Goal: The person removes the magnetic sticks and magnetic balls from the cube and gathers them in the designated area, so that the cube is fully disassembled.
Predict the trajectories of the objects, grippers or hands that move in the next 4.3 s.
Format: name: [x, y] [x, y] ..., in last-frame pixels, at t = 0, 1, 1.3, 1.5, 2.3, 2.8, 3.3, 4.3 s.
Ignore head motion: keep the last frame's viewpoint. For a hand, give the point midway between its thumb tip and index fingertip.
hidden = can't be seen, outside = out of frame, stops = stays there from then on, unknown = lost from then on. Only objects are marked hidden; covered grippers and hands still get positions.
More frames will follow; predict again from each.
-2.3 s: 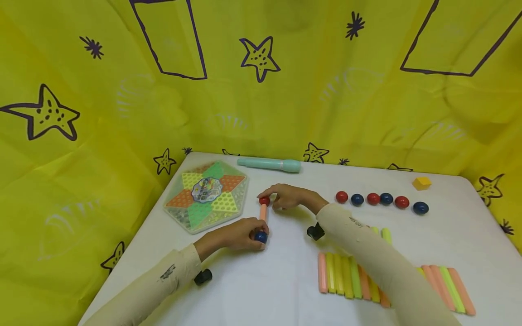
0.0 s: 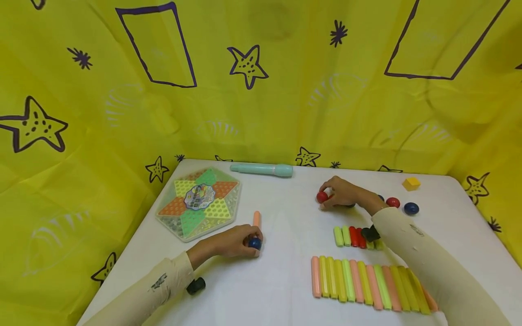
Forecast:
blue magnetic ball: [254, 244] [258, 245] [263, 243] [265, 242] [283, 236] [306, 243] [354, 243] hidden
long pink magnetic stick: [257, 223] [257, 223] [257, 223] [261, 229] [267, 234] [277, 246] [286, 265] hidden
left hand: [264, 249] [266, 250] [263, 239] [263, 231] [275, 239] [287, 251] [302, 253] unknown
right hand: [324, 201] [328, 208] [316, 221] [303, 229] [285, 242] [306, 248] [353, 247] unknown

